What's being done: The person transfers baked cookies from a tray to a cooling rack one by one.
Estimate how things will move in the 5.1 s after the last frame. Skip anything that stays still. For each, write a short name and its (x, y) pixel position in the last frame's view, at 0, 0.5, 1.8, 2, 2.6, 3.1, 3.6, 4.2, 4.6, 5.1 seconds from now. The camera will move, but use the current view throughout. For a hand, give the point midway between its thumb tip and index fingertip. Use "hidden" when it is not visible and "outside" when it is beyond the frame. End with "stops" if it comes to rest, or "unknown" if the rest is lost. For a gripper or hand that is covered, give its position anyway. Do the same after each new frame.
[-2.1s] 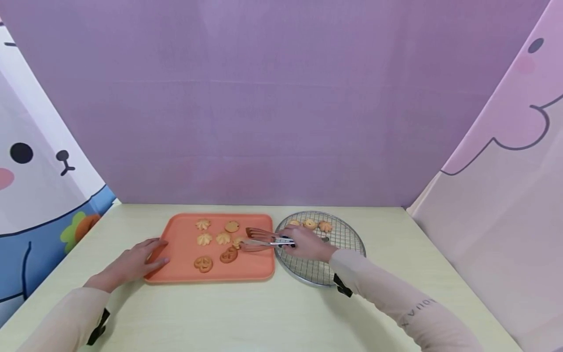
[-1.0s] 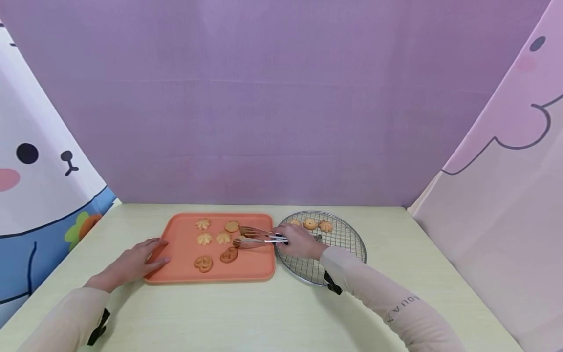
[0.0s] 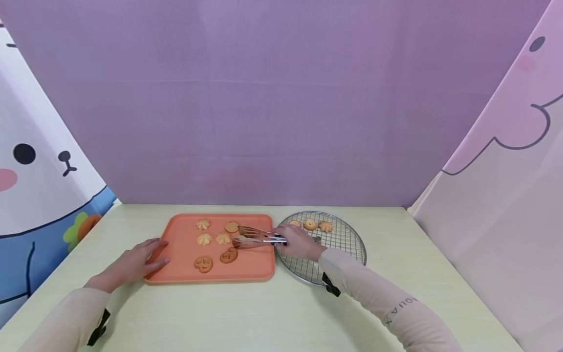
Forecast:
metal tongs: (267, 238) (267, 238) (291, 232) (298, 232) (317, 235) (324, 239) (324, 240) (323, 238) (315, 235) (295, 243)
round golden cookie: (238, 242) (238, 242) (262, 232) (269, 231) (288, 234) (295, 239) stops
right hand: (271, 239) (270, 240) (293, 233) (300, 233) (320, 236) (326, 240) (326, 241) (324, 238) (316, 236) (298, 244)

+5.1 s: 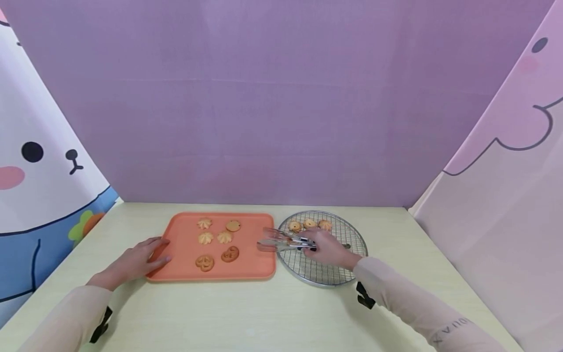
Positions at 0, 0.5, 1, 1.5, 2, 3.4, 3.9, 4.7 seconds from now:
metal tongs: (296, 242) (277, 247) (268, 244) (263, 244) (262, 245) (257, 243) stops
right hand: (298, 243) (279, 249) (271, 246) (266, 245) (265, 246) (259, 246) stops

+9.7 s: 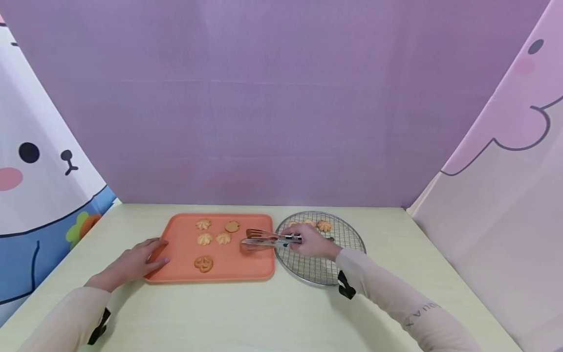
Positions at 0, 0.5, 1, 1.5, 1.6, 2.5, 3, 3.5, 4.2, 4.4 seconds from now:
metal tongs: (281, 240) (302, 237) (320, 236) (335, 238) (339, 239) (344, 241) (345, 242) (338, 239) (316, 242) (308, 245)
dark brown pretzel-shaped cookie: (248, 246) (268, 243) (286, 238) (303, 238) (307, 238) (312, 240) (313, 240) (313, 241) hidden hidden
right hand: (282, 241) (303, 240) (321, 238) (336, 240) (339, 241) (347, 245) (347, 245) (340, 242) (316, 245) (308, 248)

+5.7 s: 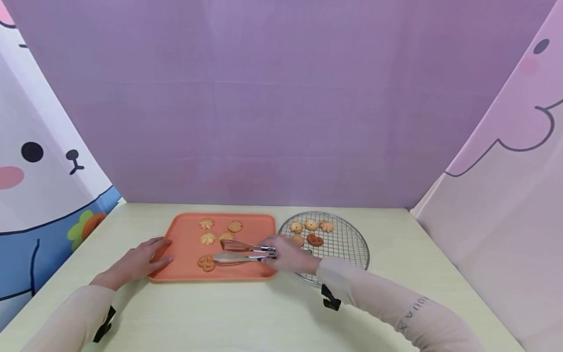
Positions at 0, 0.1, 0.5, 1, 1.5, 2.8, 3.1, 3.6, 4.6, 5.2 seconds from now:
metal tongs: (256, 252) (251, 253) (245, 257) (240, 258) (244, 253) (240, 252) (240, 252) (240, 251) (271, 244) (291, 242)
golden pretzel-shaped cookie: (207, 263) (207, 263) (207, 263) (207, 263) (211, 261) (207, 261) (207, 261) (207, 260) (238, 251) (258, 247)
right hand: (257, 255) (254, 255) (246, 258) (242, 259) (247, 255) (243, 254) (243, 253) (243, 253) (273, 246) (293, 244)

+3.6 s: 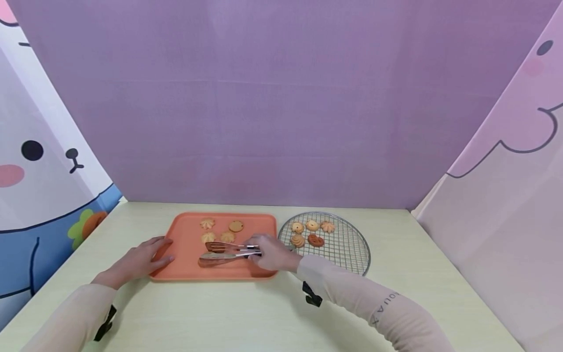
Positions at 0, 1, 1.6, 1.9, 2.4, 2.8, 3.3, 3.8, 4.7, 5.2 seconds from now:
metal tongs: (241, 251) (272, 245) (293, 243) (305, 241) (322, 240) (338, 241) (357, 242) (365, 244) (366, 246) (355, 242)
golden pretzel-shaped cookie: (208, 260) (239, 251) (259, 247) (272, 244) (288, 242) (305, 239) (325, 237) (333, 239) stops
right hand: (244, 253) (274, 246) (294, 244) (307, 242) (323, 242) (339, 244) (359, 245) (368, 247) (370, 249) (360, 245)

